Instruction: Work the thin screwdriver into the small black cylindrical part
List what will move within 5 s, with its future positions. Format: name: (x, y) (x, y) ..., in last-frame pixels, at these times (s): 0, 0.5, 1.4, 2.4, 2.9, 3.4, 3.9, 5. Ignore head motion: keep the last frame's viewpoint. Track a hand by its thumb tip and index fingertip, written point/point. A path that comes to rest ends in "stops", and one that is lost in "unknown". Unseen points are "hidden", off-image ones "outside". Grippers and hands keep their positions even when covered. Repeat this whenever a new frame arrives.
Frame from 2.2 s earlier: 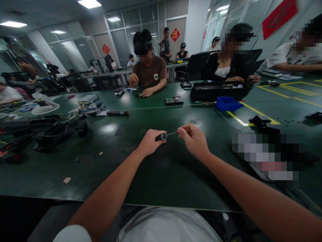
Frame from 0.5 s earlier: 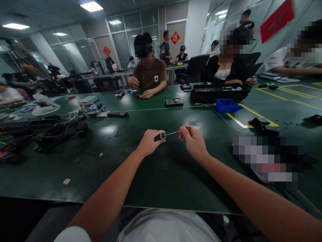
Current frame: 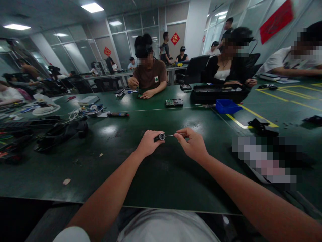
right hand: (175, 134)/(177, 135) (177, 134)/(175, 132) (183, 127)/(181, 130) (180, 132)/(176, 129) (182, 127)/(180, 130) (182, 127)/(179, 130) (182, 129)/(179, 130) (179, 132)/(177, 134)

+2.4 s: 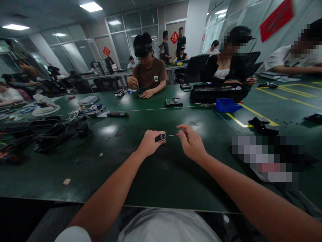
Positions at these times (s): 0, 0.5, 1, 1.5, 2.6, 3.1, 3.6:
small black cylindrical part with silver rim: (161, 137) (160, 136) (160, 137) (160, 137) (160, 138) (147, 130) (159, 141)
left hand: (165, 141)/(165, 134) (164, 139)/(164, 131) (163, 140)/(164, 132) (164, 140)/(165, 133) (163, 141)/(164, 134) (152, 125)/(152, 124) (162, 143)/(163, 140)

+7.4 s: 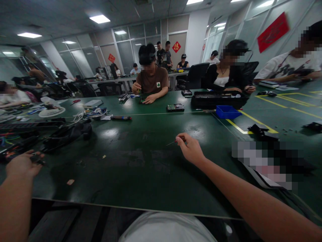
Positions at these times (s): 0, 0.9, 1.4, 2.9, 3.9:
thin red-handled screwdriver: (174, 142) (174, 145) (177, 138) (180, 136) (177, 138)
small black cylindrical part with silver rim: (36, 159) (155, 136) (162, 142) stops
left hand: (34, 157)/(33, 152) (154, 143)/(158, 132) (163, 145)/(167, 138) stops
right hand: (177, 138)/(176, 139) (175, 140)/(175, 143) (181, 135)/(180, 134) (188, 128)/(185, 132) (182, 133)/(180, 134)

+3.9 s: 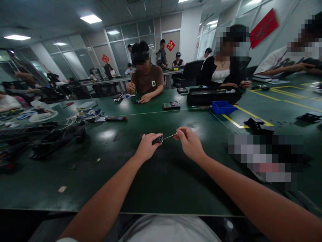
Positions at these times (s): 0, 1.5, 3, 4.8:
thin red-handled screwdriver: (173, 136) (174, 136) (181, 135) (181, 133)
left hand: (160, 143)/(163, 135) (161, 145)/(163, 136) (160, 143)/(159, 143) unknown

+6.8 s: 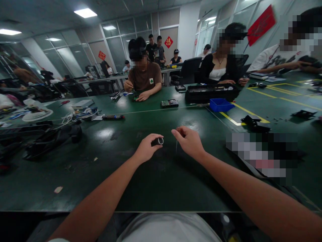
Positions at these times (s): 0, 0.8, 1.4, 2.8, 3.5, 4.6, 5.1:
thin red-handled screwdriver: (177, 141) (169, 135) (170, 132) stops
left hand: (161, 146)/(163, 137) (160, 142)/(160, 133) (159, 141)/(159, 131) (159, 142)/(160, 133) stops
right hand: (173, 130)/(177, 137) (174, 132)/(172, 131) (176, 130)/(174, 130) (178, 126)/(175, 130) (173, 133)/(172, 133) (178, 126)/(176, 130) (177, 129)/(175, 130)

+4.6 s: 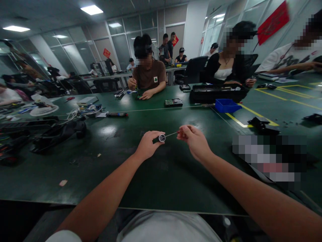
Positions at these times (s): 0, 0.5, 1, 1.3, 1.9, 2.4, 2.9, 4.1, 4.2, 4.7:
right hand: (183, 125)/(180, 129) (182, 128)/(180, 129) (178, 132)/(176, 133) (178, 132)/(176, 133) (178, 131)/(176, 132) (179, 131)/(177, 131) (179, 130)/(177, 131) (178, 129)/(176, 131) (179, 129)/(177, 131) (183, 128)/(181, 129)

